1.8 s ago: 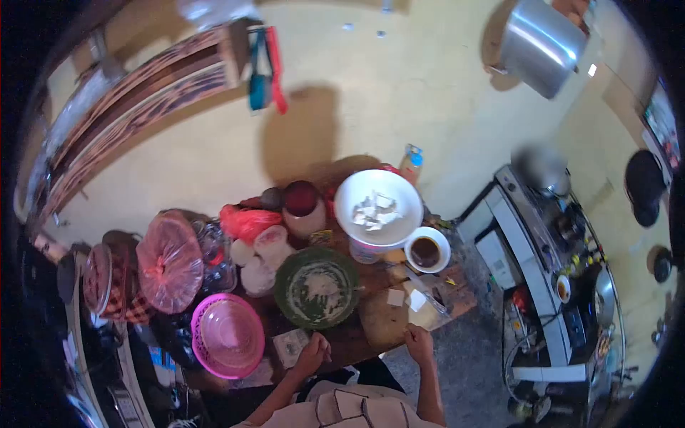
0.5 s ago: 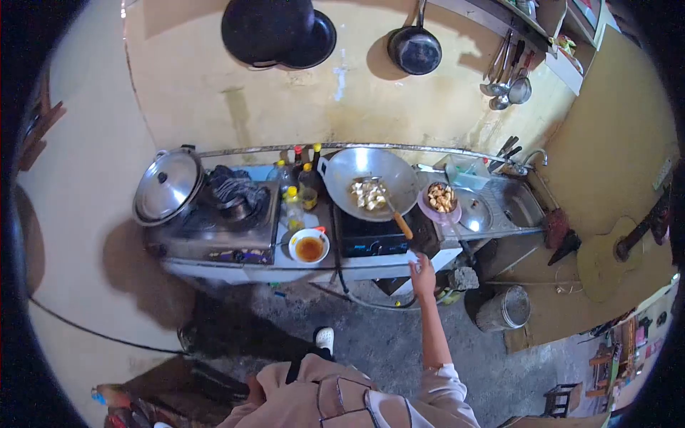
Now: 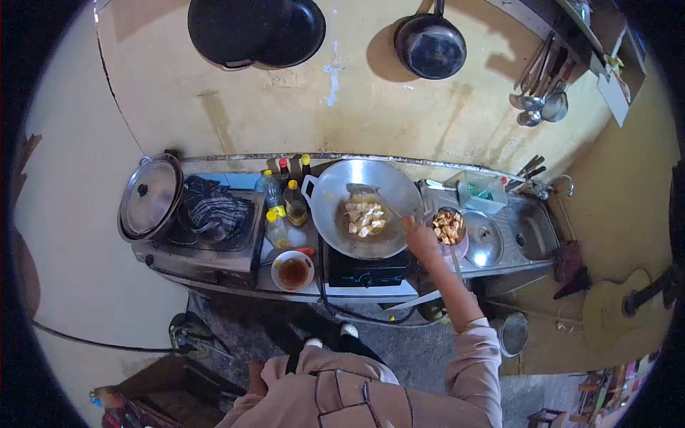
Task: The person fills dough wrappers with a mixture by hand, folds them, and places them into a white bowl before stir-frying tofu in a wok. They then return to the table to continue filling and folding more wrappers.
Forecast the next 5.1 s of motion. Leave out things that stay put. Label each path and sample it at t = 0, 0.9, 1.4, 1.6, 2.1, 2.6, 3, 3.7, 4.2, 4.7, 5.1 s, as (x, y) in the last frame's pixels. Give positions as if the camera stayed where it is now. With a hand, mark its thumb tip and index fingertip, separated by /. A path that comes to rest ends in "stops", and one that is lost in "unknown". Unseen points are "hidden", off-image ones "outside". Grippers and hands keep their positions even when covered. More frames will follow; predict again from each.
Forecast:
metal spatula with wooden handle: (390, 208) (387, 225) (382, 223) (388, 228) (402, 224) (410, 210) (381, 215) (398, 237) (394, 227) (403, 216) (398, 212)
frying tofu pieces: (365, 218) (358, 212) (355, 215) (363, 216) (363, 210) (366, 210) (347, 209) (363, 214) stops
left hand: (267, 364)/(264, 367) (282, 364)/(280, 368) (284, 362)/(281, 365) (284, 361)/(282, 363) (283, 360)/(280, 363) (281, 360)/(278, 363) (282, 362)/(280, 364) (281, 359)/(279, 361) (280, 358)/(278, 360) stops
right hand: (409, 233)/(411, 220) (414, 230)/(419, 236) (416, 245)/(424, 242) (427, 253)/(436, 249) (431, 248)/(439, 248) (429, 213)/(438, 217) (407, 222)/(413, 224) (440, 248)/(447, 249) (424, 246)/(431, 243) (429, 238)/(435, 232) (430, 234)/(428, 222)

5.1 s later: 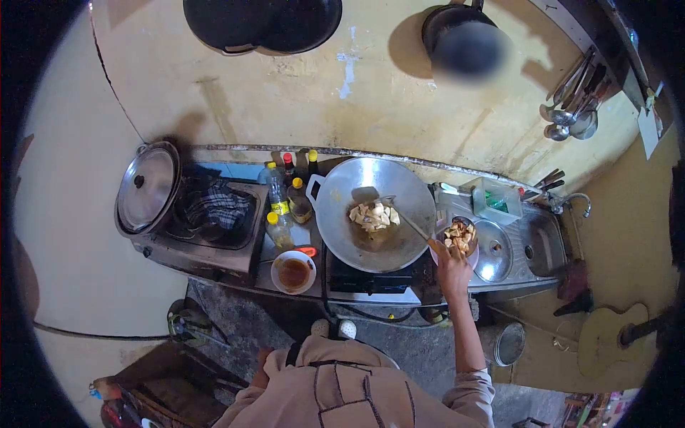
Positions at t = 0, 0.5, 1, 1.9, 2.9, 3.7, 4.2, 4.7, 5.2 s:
metal spatula with wooden handle: (410, 221) (432, 236) (426, 220) (406, 225) (399, 241) (403, 250) (403, 250) hidden hidden
right hand: (442, 257)/(442, 244) (478, 269)/(473, 260) (459, 258)/(462, 252) (427, 264)/(433, 253) (416, 283)/(424, 273) (383, 367)/(385, 365) (356, 377)/(357, 373) (239, 414)/(240, 413) outside

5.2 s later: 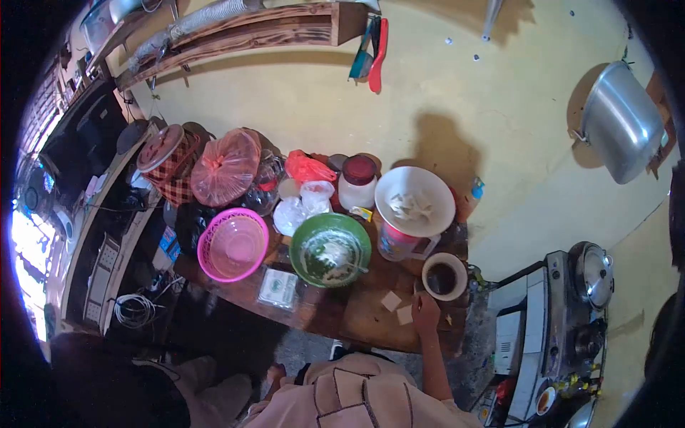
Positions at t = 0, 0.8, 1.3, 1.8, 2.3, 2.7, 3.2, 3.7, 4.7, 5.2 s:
small metal spoon: (355, 266) (355, 266) (355, 266) (348, 264) (329, 256) (331, 260) (326, 267) (352, 252) (342, 247) (359, 253)
square dough wrapper: (391, 302) (392, 296) (333, 287) (297, 267) (303, 266) (304, 267) (303, 264) (298, 254) (322, 247) (308, 253)
left hand: (281, 363)/(278, 367) (280, 314)/(281, 319) (321, 285)/(322, 282) (290, 269)/(286, 269) (298, 268)/(297, 266) (300, 268)/(299, 266) (299, 265)/(299, 265) (294, 254)/(292, 251) (310, 242)/(319, 243) (301, 248)/(302, 244)
right hand: (416, 297)/(418, 297) (391, 298)/(396, 288) (339, 282)/(343, 279) (352, 264)/(356, 260) (337, 264)/(339, 262) (336, 269)/(336, 267) (327, 276)/(333, 272) (367, 258)/(365, 264) (360, 253)/(359, 261) (367, 262)/(371, 265)

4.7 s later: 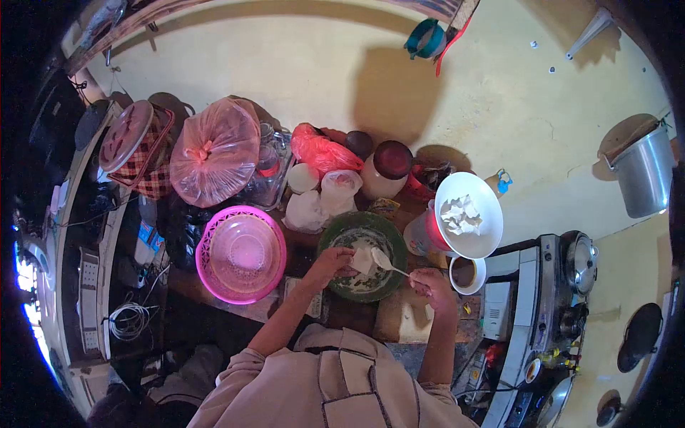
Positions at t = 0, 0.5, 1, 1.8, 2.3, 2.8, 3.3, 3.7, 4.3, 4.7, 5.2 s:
small metal spoon: (393, 267) (397, 260) (370, 271) (367, 280) (398, 261) (387, 268) (381, 274) (384, 282) (391, 282) (396, 282) (402, 282)
square dough wrapper: (361, 260) (338, 261) (326, 266) (327, 264) (343, 258) (360, 261) (361, 262) (354, 258) (357, 274) (361, 277) (361, 277)
left hand: (350, 258)/(356, 255) (332, 258)/(330, 252) (321, 263)/(320, 261) (318, 259)/(316, 258) (335, 256)/(338, 252) (352, 257)/(359, 254) (346, 258)/(354, 255) (341, 259)/(348, 256) (346, 269)/(354, 267) (350, 265)/(357, 264) (355, 274)/(361, 270)
right hand: (416, 276)/(413, 284) (407, 271)/(410, 272) (377, 283)/(378, 275) (370, 281)/(371, 274) (422, 271)/(411, 273) (408, 274)/(401, 275) (399, 292)/(392, 278) (401, 303)/(397, 288) (379, 281)/(380, 273) (375, 288)/(376, 284) (370, 282)/(374, 278)

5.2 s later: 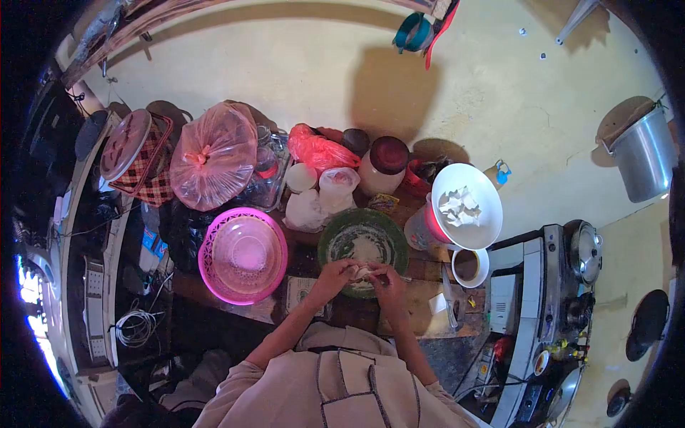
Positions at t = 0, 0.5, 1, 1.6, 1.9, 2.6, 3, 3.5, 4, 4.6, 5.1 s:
square dough wrapper: (362, 273) (363, 272) (365, 282) (367, 265) (369, 269) (368, 268) (393, 279) (470, 223) stops
left hand: (355, 270)/(361, 266) (357, 272)/(359, 266) (359, 283)/(365, 275) (364, 269)/(362, 259) (364, 270)/(365, 260) (362, 270)/(361, 262) (350, 280)/(352, 280) (298, 281)/(304, 284) (308, 283)/(313, 286) (296, 291)/(302, 292) (307, 291)/(312, 292)
right hand: (370, 277)/(374, 273) (377, 284)/(379, 279) (370, 290)/(377, 277) (372, 277)/(376, 265) (374, 277)/(376, 266) (378, 275)/(378, 261) (402, 282)/(403, 268) (475, 229)/(474, 221) (446, 309)/(446, 301) (439, 310)/(436, 296) (437, 309)/(440, 302)

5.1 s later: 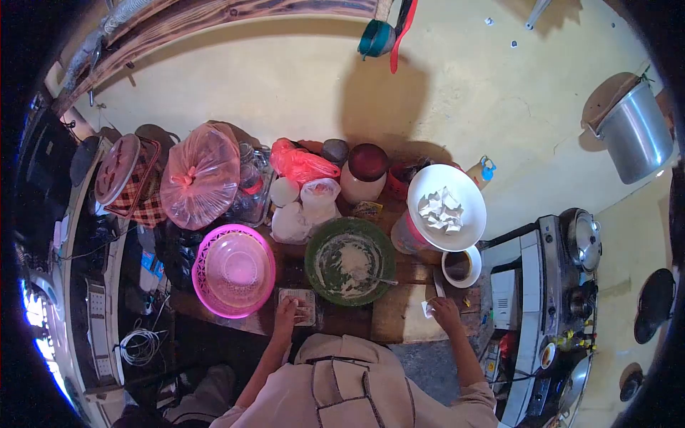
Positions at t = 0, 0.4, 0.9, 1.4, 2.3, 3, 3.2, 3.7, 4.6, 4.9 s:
small metal spoon: (383, 280) (383, 280) (383, 280) (362, 277) (361, 289) (363, 286) (357, 287) (371, 268) (367, 289) (370, 287)
square dough wrapper: (427, 308) (430, 298) (332, 296) (322, 290) (325, 288) (325, 288) (326, 288) (330, 279) (337, 294) (336, 292)
left hand: (295, 301)/(300, 303) (314, 292)/(321, 293) (327, 297)/(326, 294) (317, 291)/(320, 293) (320, 290)/(322, 291) (322, 289)/(322, 292) (322, 291)/(323, 291) (326, 284)/(329, 278) (331, 296)/(343, 289) (332, 295)/(343, 287)
right hand: (429, 312)/(432, 305) (441, 293)/(441, 290) (393, 280)/(405, 278) (369, 278)/(371, 276) (370, 296)/(368, 292) (370, 290)/(372, 287) (361, 290)/(363, 287) (387, 275)/(384, 276) (378, 298)/(376, 294) (379, 296)/(378, 291)

